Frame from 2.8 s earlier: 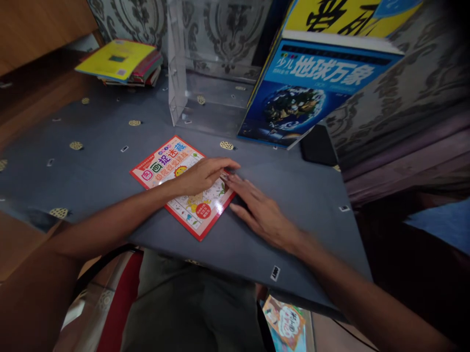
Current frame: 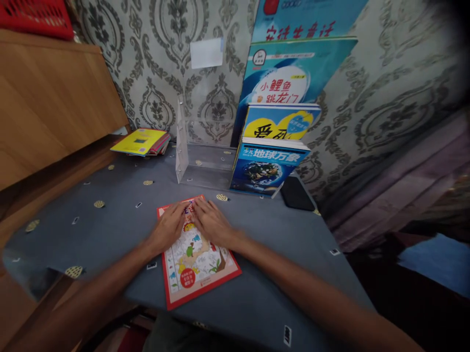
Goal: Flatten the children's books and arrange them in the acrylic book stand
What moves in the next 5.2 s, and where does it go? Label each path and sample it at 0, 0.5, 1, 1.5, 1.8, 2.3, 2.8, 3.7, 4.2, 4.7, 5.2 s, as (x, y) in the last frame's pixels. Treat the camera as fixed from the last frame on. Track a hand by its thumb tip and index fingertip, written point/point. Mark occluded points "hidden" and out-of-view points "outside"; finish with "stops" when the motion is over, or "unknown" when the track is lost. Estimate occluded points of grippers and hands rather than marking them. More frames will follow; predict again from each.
red-bordered children's picture book: (194, 246) (195, 246) (202, 249) (213, 243) (215, 234) (211, 237) (211, 238) (204, 252) (200, 251) stops
left hand: (184, 214)/(193, 205) (172, 209)/(171, 197) (179, 204)/(185, 202) (198, 175)/(211, 184) (199, 172)/(208, 180) (200, 191)/(196, 192) (202, 198)/(198, 194) (242, 226)/(230, 220) (237, 224)/(233, 227) (232, 221)/(230, 226) (236, 223)/(230, 225)
right hand: (190, 220)/(190, 205) (194, 212)/(196, 198) (202, 211)/(205, 197) (229, 199)/(219, 194) (231, 200)/(225, 203) (230, 206)/(231, 200) (231, 206)/(230, 200) (234, 213)/(240, 214) (240, 206)/(242, 212) (242, 207)/(243, 211) (235, 216)/(239, 213)

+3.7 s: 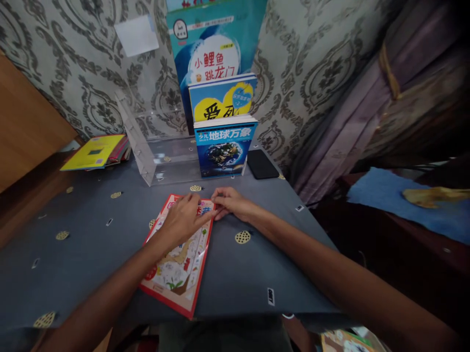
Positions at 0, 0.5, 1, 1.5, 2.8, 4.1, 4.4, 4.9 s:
red-bordered children's picture book: (181, 250) (176, 251) (178, 250) (177, 251) (197, 231) (200, 236) (198, 237) (196, 225)
left hand: (215, 212)/(204, 209) (212, 211)/(210, 215) (206, 209)/(207, 215) (211, 211)/(207, 214) (202, 238)/(212, 229) (189, 229)/(192, 212) (180, 218)/(177, 200) (177, 202)/(176, 205)
right hand: (207, 202)/(213, 200) (211, 193)/(214, 198) (215, 193)/(215, 197) (210, 203)/(213, 200) (225, 199)/(221, 199) (213, 282)/(210, 237) (219, 292)/(211, 238) (216, 251)/(209, 229)

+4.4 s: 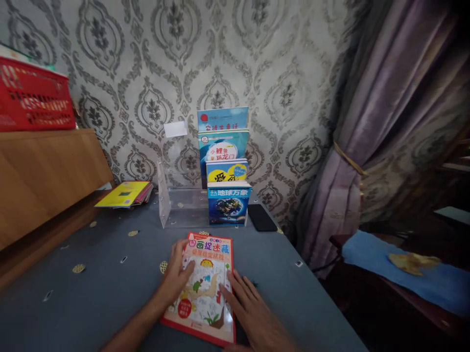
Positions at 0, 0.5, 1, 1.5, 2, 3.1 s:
red-bordered children's picture book: (204, 284) (202, 272) (193, 246) (196, 234) (198, 235) (178, 206)
left hand: (190, 261)/(189, 243) (189, 244)/(187, 247) (175, 220)/(183, 217) (185, 241)/(178, 219) (191, 247)/(180, 228) (160, 209)/(158, 209)
right hand: outside/(216, 288) (220, 310)/(213, 281) (209, 244)/(208, 235) (208, 249)/(211, 236) (211, 255)/(213, 237) (199, 229)/(197, 210)

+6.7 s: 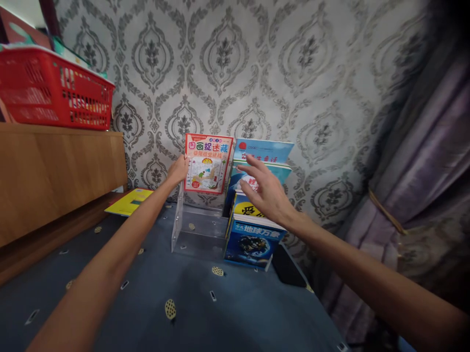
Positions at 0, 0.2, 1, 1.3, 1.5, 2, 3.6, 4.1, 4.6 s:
left hand: (188, 159)/(189, 162) (187, 160)/(189, 163) (178, 168)/(178, 166) (152, 234)/(153, 229) (130, 260)/(134, 258) (126, 273)/(131, 270) (138, 243)/(140, 245) unknown
right hand: (241, 181)/(233, 168) (248, 193)/(240, 181) (239, 292)/(227, 278) (250, 343)/(238, 320) outside/(247, 338) outside/(246, 342) (196, 311)/(190, 300) unknown

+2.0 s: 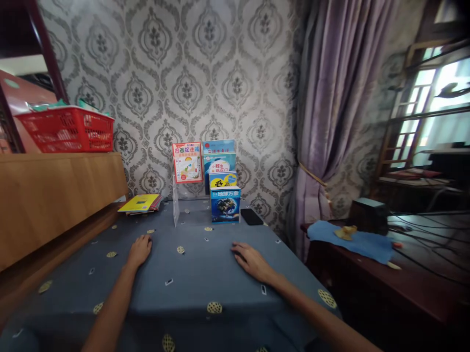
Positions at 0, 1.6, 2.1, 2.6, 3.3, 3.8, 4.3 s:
yellow children's book: (140, 202) (140, 202) (140, 202) (140, 202) (141, 200) (140, 210) (145, 221)
left hand: (149, 241)/(151, 241) (151, 225)/(153, 228) unknown
right hand: (236, 256)/(229, 251) (199, 247)/(194, 244) unknown

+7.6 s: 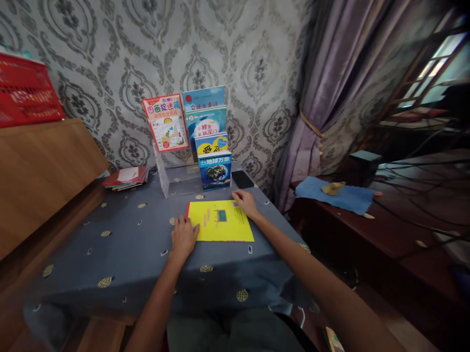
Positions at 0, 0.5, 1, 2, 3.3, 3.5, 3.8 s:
yellow children's book: (219, 220) (230, 223) stops
left hand: (196, 225)/(189, 224) (201, 225)/(199, 228) (212, 214)/(212, 212) (211, 214)/(214, 209) (203, 215)/(206, 213) (204, 215)/(206, 213) (205, 218)/(208, 217)
right hand: (233, 195)/(230, 196) (238, 199)/(234, 198) (238, 200)/(234, 200) (220, 217)/(215, 208) (240, 212)/(236, 205) stops

